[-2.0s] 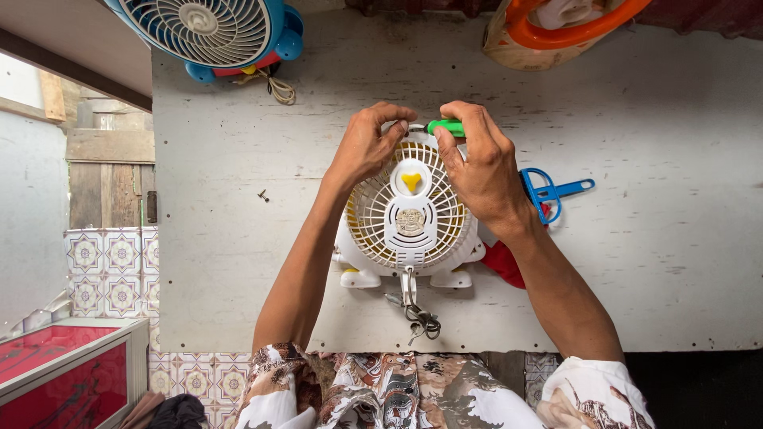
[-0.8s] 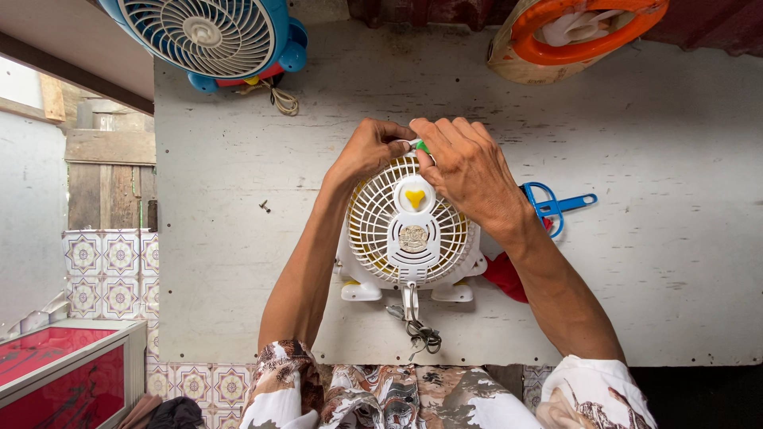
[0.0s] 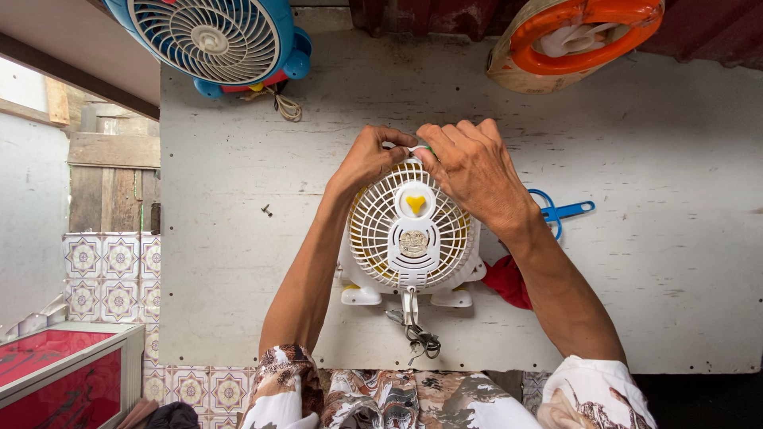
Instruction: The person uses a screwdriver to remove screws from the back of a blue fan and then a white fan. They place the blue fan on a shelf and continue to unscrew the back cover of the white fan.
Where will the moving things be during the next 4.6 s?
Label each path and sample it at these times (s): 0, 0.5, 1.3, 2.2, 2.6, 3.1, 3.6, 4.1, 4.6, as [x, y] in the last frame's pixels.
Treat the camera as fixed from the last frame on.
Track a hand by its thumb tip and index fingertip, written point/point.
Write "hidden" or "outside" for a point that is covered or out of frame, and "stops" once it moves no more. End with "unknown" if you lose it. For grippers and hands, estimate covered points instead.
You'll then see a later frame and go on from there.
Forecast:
green-handled screwdriver: [421, 150] [426, 149] [425, 149] [428, 150] [433, 149] stops
right hand: [418, 158]/[422, 140] [422, 161]/[417, 132] [424, 161]/[418, 126] [426, 156]/[424, 126] [427, 158]/[421, 120] [420, 158]/[423, 125] [429, 154]/[427, 117] [434, 152]/[431, 121] [423, 155]/[427, 121]

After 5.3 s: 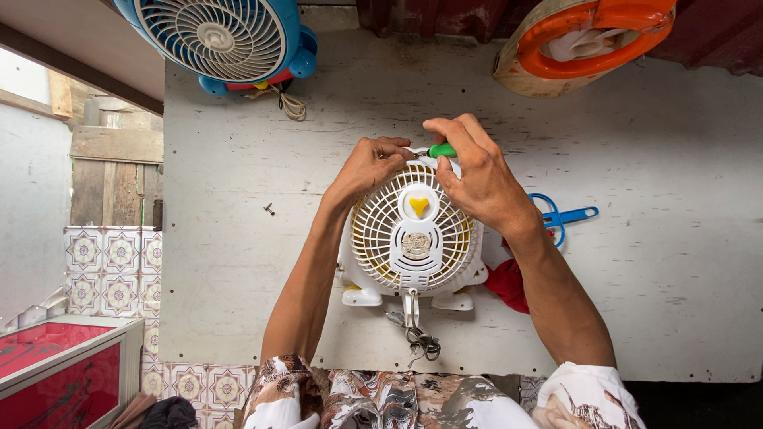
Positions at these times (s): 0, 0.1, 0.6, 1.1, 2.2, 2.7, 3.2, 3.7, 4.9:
green-handled screwdriver: [440, 150] [442, 149] [442, 150] [442, 150] [443, 151] [443, 154] [430, 152] [334, 178] [239, 234]
small metal screw: hidden hidden hidden hidden hidden hidden [402, 149] [326, 169] [256, 224]
left hand: [399, 161]/[413, 157] [399, 161]/[411, 156] [399, 160]/[411, 155] [400, 161]/[412, 155] [401, 161]/[413, 157] [401, 159]/[413, 156] [395, 151]/[397, 149] [321, 171]/[323, 168] [252, 231]/[258, 227]
right hand: [434, 159]/[426, 124] [426, 156]/[431, 122] [443, 160]/[431, 129] [438, 151]/[434, 120] [434, 156]/[434, 115] [439, 156]/[432, 124] [429, 157]/[420, 123] [334, 181]/[318, 156] [237, 241]/[232, 233]

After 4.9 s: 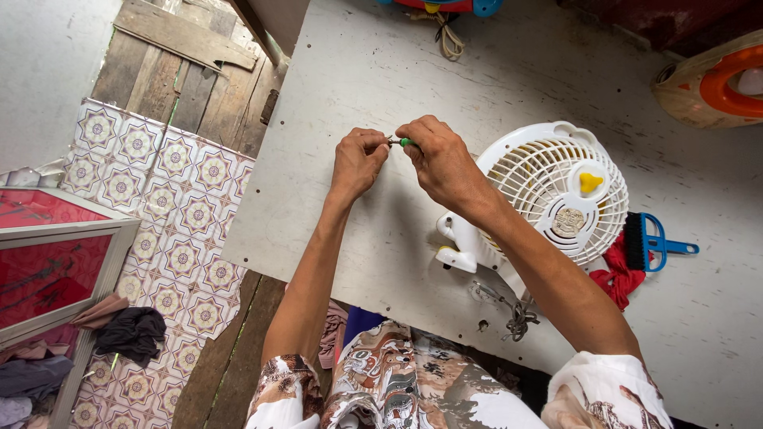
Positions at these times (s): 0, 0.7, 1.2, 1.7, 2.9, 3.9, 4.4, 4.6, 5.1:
white desk fan: [542, 205] [542, 205] [545, 197] [563, 198] [574, 210] [580, 211] [576, 209] [581, 209] [583, 207]
green-handled screwdriver: [405, 142] [440, 143] [512, 154] [551, 146] [543, 197] [528, 190] [533, 178] [543, 177] [569, 177]
left hand: [383, 148]/[388, 146] [406, 137]/[407, 135] [471, 173]/[466, 167] [502, 157]/[503, 151] [485, 183]/[479, 165] [494, 180]/[496, 166] [490, 176]/[497, 163] [494, 174]/[501, 163] [503, 171]/[511, 162]
right hand: [403, 148]/[396, 138] [428, 145]/[431, 130] [510, 152]/[513, 138] [549, 144]/[550, 128] [546, 195]/[548, 174] [522, 187]/[538, 164] [528, 182]/[533, 143] [529, 178]/[540, 136] [553, 180]/[575, 133]

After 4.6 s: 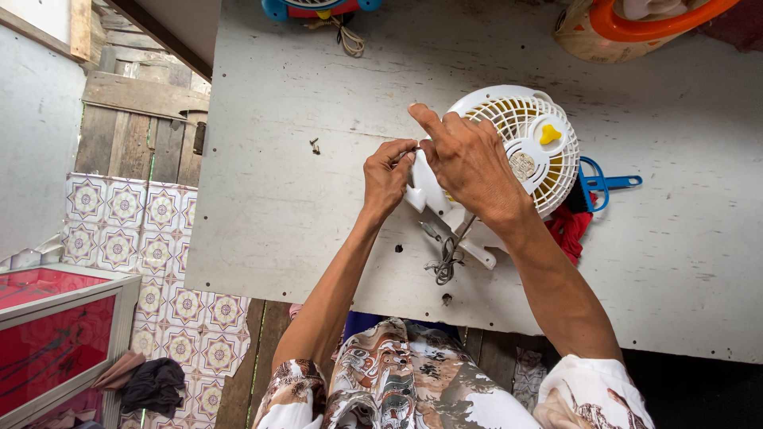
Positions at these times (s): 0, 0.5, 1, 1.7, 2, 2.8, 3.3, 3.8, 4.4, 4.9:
white desk fan: [501, 168] [502, 166] [505, 164] [510, 165] [510, 165] [510, 164] [514, 164] [514, 165] [501, 161] [485, 161]
green-handled screwdriver: [429, 142] [445, 135] [460, 135] [466, 136] [462, 134] [462, 131] [469, 126] [475, 123] [447, 124] [382, 134]
small metal screw: hidden hidden hidden hidden hidden hidden hidden hidden [405, 131] [356, 140]
left hand: [411, 154]/[415, 142] [416, 149]/[421, 139] [417, 147]/[423, 134] [418, 145]/[422, 131] [421, 145]/[426, 132] [423, 141]/[427, 127] [428, 137]/[430, 125] [431, 135]/[431, 125] [409, 133]/[407, 125] [361, 144]/[357, 135]
right hand: [423, 146]/[417, 106] [435, 142]/[434, 94] [445, 141]/[451, 90] [450, 143]/[454, 90] [446, 144]/[452, 88] [450, 140]/[453, 81] [451, 128]/[458, 72] [462, 122]/[474, 62] [436, 126]/[439, 74] [373, 137]/[368, 97]

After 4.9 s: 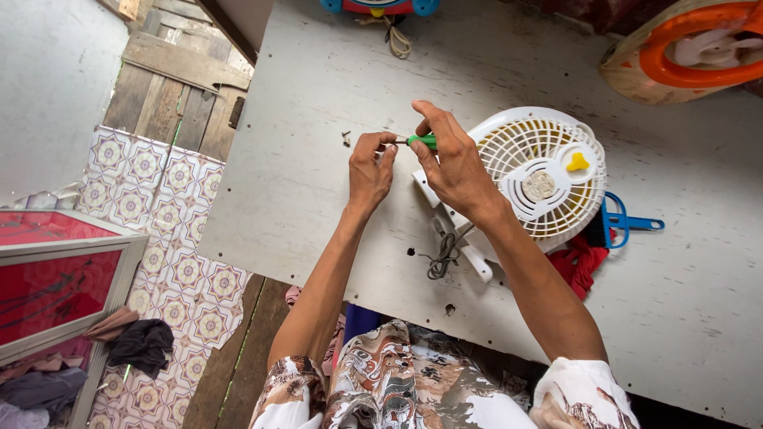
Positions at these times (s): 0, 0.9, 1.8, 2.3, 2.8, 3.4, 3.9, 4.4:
white desk fan: [519, 185] [519, 185] [533, 186] [551, 186] [575, 190] stops
green-handled screwdriver: [421, 142] [386, 145] [479, 156] [513, 150] [514, 154] [508, 151] [517, 150] [516, 150]
small metal screw: [392, 142] [351, 149] [361, 141] [361, 141] hidden hidden hidden hidden
left hand: [394, 146]/[392, 136] [359, 155]/[357, 143] [445, 182]/[425, 161] [463, 153]/[442, 123] [478, 149]/[461, 113] [472, 150]/[460, 114] [470, 153]/[467, 119] [471, 154]/[470, 120]
right hand: [411, 142]/[414, 103] [376, 144]/[377, 111] [476, 153]/[486, 112] [507, 146]/[528, 102] [498, 151]/[521, 107] [494, 153]/[513, 98] [501, 152]/[530, 91] [497, 150]/[519, 108]

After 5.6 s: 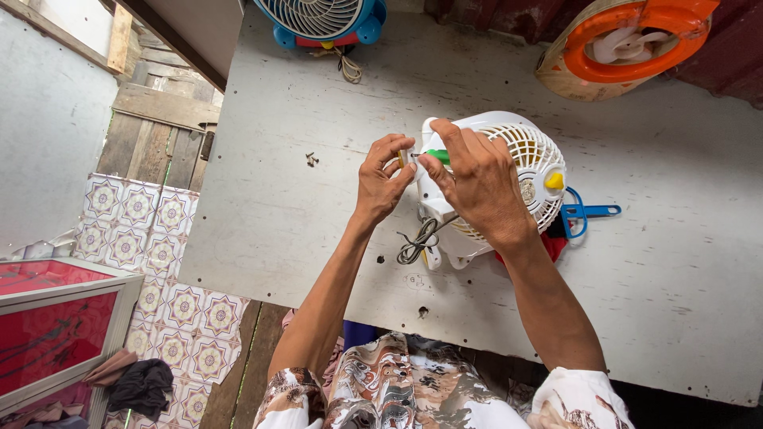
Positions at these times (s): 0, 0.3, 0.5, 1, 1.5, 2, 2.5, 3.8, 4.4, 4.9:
left hand: [413, 165]/[412, 141] [413, 165]/[412, 141] [412, 165]/[412, 142] [413, 164]/[412, 141] [414, 165]/[413, 141] [413, 165]/[412, 142] [413, 165]/[413, 142] [413, 165]/[413, 142] [409, 164]/[409, 141] [409, 157]/[391, 129]
right hand: [420, 162]/[434, 124] [419, 163]/[433, 124] [424, 162]/[431, 115] [422, 159]/[433, 114] [426, 161]/[429, 122] [429, 164]/[438, 140] [425, 163]/[434, 143] [434, 167]/[431, 139] [442, 165]/[437, 138] [443, 175]/[440, 150]

